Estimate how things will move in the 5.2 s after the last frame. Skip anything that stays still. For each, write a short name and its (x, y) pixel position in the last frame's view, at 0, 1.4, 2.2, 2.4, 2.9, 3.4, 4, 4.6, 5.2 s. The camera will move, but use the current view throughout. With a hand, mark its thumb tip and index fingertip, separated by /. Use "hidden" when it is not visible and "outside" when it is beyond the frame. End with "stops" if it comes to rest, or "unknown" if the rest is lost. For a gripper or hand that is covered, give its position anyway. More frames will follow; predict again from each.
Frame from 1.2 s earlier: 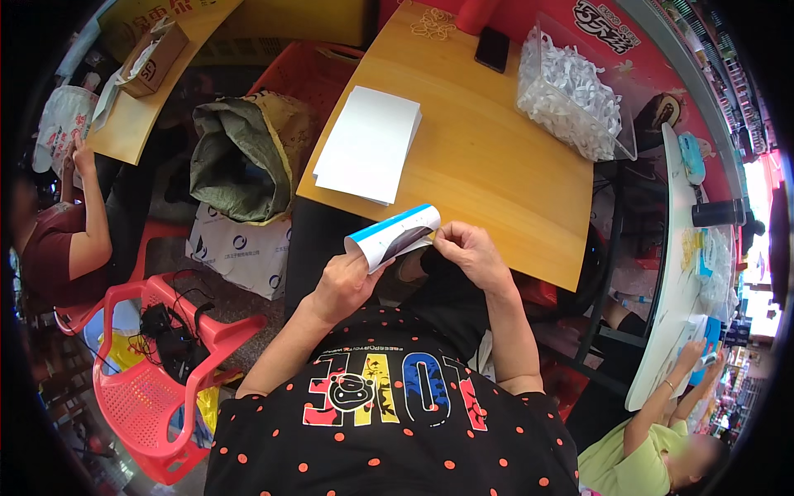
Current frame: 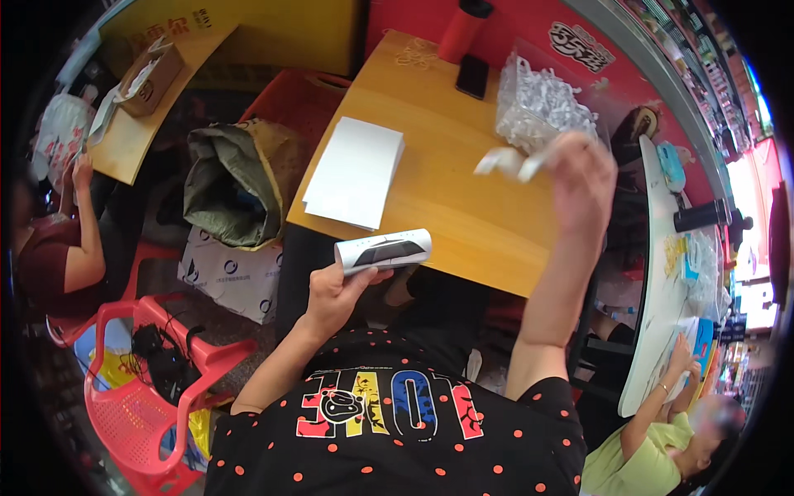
printed umbrella packaging sleeve: (383, 250) (368, 248) (318, 300) (241, 296) hidden hidden hidden hidden hidden
printed umbrella packaging sleeve: (355, 171) (355, 171) (355, 171) (355, 171) (355, 171) (352, 162) (358, 259) (368, 237) (366, 246)
left hand: (374, 270)/(379, 257) (357, 258)/(362, 250) (290, 310)/(302, 309) (221, 297)/(228, 302) (259, 221)/(239, 207) (289, 267)/(299, 266) (326, 268)/(340, 250) (318, 263)/(322, 245) (339, 269)/(349, 257)
right hand: (565, 145)/(557, 155) (388, 253)/(385, 243) (392, 281)/(375, 288) (424, 264)/(405, 267) (374, 232)/(377, 200) (388, 213)/(379, 199) (411, 260)/(410, 256) (404, 245)/(404, 240) (400, 245)/(405, 243)

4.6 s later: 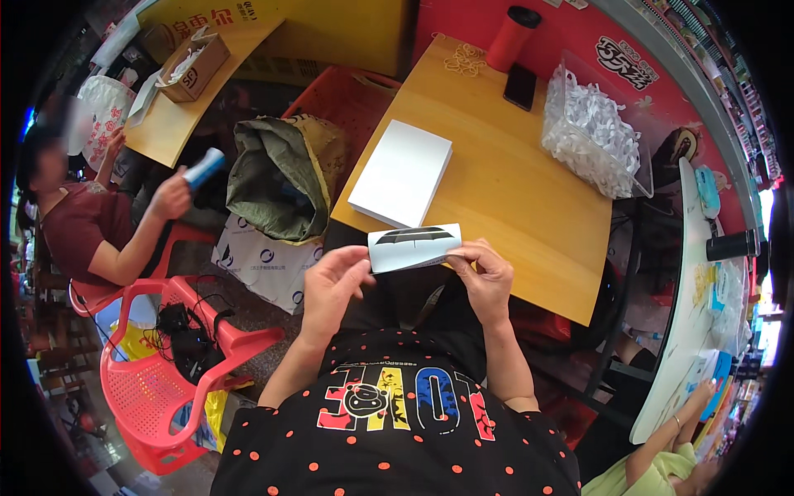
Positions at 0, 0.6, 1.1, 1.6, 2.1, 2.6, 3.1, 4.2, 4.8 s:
printed umbrella packaging sleeve: (414, 247) (411, 255) (407, 252) (398, 253) (394, 256) (398, 259) (398, 261) (390, 251) (405, 237)
left hand: (364, 268)/(369, 250) (383, 275)/(394, 264) (385, 266)/(391, 260) (374, 261)/(385, 262) (368, 258)/(378, 257) (371, 258)/(387, 256) (375, 263)/(389, 262) (379, 268)/(386, 257) (400, 257)/(404, 242)
right hand: (450, 257)/(450, 253) (445, 257)/(449, 256) (441, 257)/(449, 258) (435, 254)/(442, 256) (429, 258)/(428, 255) (433, 260)/(432, 258) (423, 265)/(418, 258) (433, 269)/(437, 265) (444, 261)/(446, 252)

